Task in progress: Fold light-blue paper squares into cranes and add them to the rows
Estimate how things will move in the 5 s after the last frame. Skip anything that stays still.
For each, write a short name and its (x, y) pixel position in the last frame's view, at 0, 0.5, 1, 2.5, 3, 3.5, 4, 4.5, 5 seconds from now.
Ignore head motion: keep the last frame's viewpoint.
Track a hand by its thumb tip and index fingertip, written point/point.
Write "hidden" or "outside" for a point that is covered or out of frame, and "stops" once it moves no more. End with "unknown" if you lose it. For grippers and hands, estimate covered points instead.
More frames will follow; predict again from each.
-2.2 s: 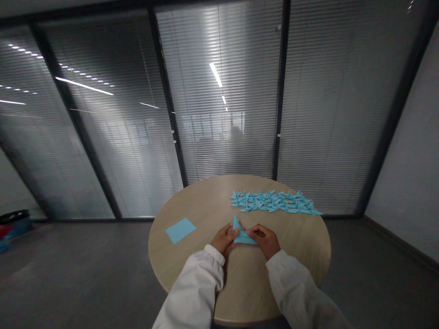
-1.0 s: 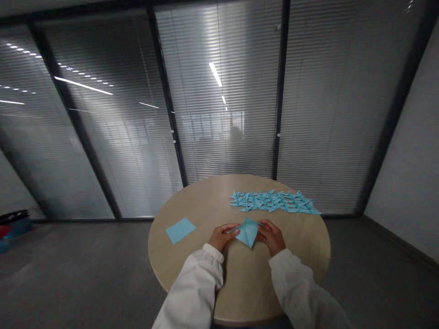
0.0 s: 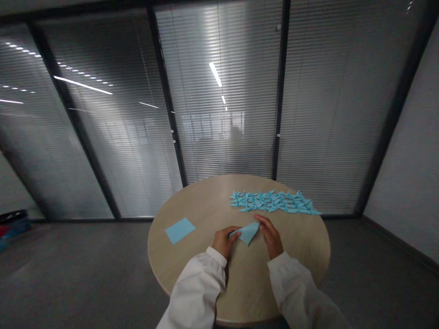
partly folded light-blue paper: (247, 233) (246, 235) (246, 239) (243, 240) stops
right hand: (261, 225)/(255, 217) (249, 232)/(248, 231) (248, 232)/(247, 233) stops

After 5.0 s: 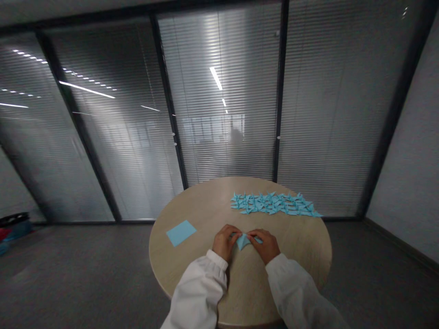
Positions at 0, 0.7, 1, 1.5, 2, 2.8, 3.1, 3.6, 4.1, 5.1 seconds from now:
left hand: (240, 234)/(242, 234) (244, 236)/(246, 234) (243, 234)/(245, 235) (248, 243)/(246, 236) (246, 240)/(243, 228) (246, 241)/(246, 232) (247, 242)/(245, 234) (246, 240)/(244, 232) (246, 239)/(247, 242) (241, 236)/(242, 235)

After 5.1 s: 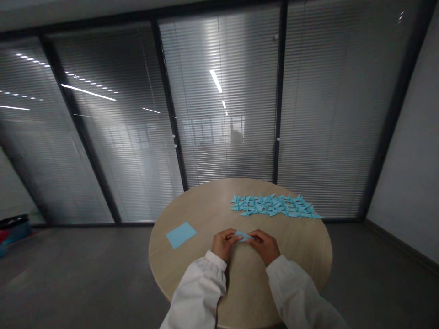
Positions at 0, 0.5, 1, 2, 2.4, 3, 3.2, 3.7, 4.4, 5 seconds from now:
partly folded light-blue paper: (243, 237) (241, 237) (242, 238) (245, 244) (248, 249) (248, 248) (247, 248) (244, 242) (243, 236) (250, 239)
left hand: (241, 238)/(242, 237) (242, 237)/(241, 238) (243, 239)/(243, 239) (250, 251)/(247, 254) (253, 253)/(251, 256) (250, 249)/(248, 255) (250, 248)/(248, 254) (248, 244)/(247, 250) (245, 240)/(245, 241) (247, 245)/(249, 244)

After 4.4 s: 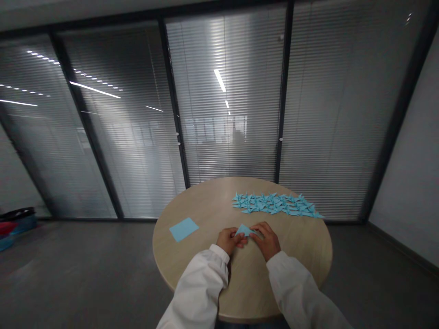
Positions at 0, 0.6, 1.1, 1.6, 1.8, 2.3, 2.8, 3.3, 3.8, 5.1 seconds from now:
partly folded light-blue paper: (244, 231) (251, 235) (249, 232) (246, 234) (245, 234) (245, 236) (245, 238) (245, 237) (246, 238) (248, 244)
left hand: (246, 235)/(246, 236) (248, 240)/(250, 239) (250, 237)/(254, 234) (248, 237)/(245, 231) (248, 237)/(243, 233) (247, 238)/(243, 232) (248, 237)/(243, 228) (247, 238)/(243, 226) (248, 239)/(243, 222) (251, 248)/(246, 236)
right hand: (251, 233)/(251, 231) (247, 235)/(249, 234) (252, 231)/(251, 230) (251, 233)/(248, 234) (251, 233)/(248, 233) (250, 233)/(249, 232) (250, 232)/(249, 233) (251, 232)/(250, 234) (252, 232)/(251, 233) (248, 237)/(249, 240)

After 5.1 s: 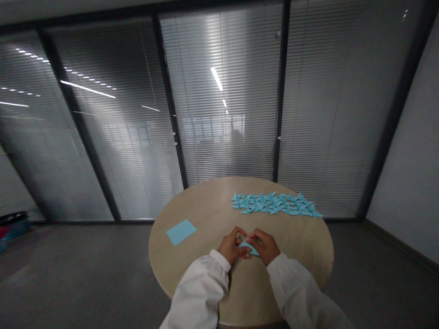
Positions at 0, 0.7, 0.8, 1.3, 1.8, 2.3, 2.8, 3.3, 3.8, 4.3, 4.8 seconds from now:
partly folded light-blue paper: (248, 247) (242, 235) (242, 236) (242, 234) (243, 235) (243, 235) (241, 236) (243, 240) (243, 243) (244, 241) (244, 239)
left hand: (251, 251)/(246, 239) (244, 239)/(243, 240) (245, 237)/(243, 239) (243, 233)/(240, 236) (243, 234)/(240, 234) (242, 234)/(239, 236) (243, 235)/(241, 237) (245, 236)/(242, 240) (243, 233)/(242, 242) (246, 238)/(242, 245) (248, 242)/(244, 244)
right hand: (248, 239)/(249, 243) (249, 237)/(248, 236) (249, 237)/(247, 237) (248, 239)/(246, 233) (248, 240)/(246, 237) (248, 240)/(246, 240) stops

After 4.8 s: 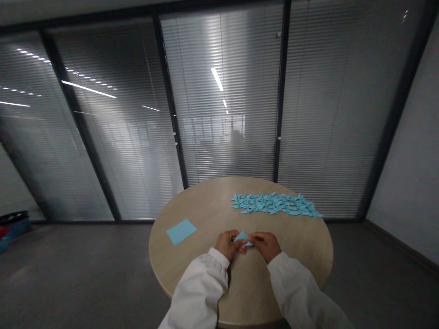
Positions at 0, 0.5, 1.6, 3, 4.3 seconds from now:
left hand: (248, 241)/(243, 244) (244, 233)/(245, 240) (242, 232)/(246, 230) (241, 234)/(239, 232) (244, 238)/(244, 230)
right hand: (249, 238)/(247, 241) (250, 234)/(249, 239) (253, 232)/(249, 236) (254, 231)/(250, 227) (256, 230)/(251, 228)

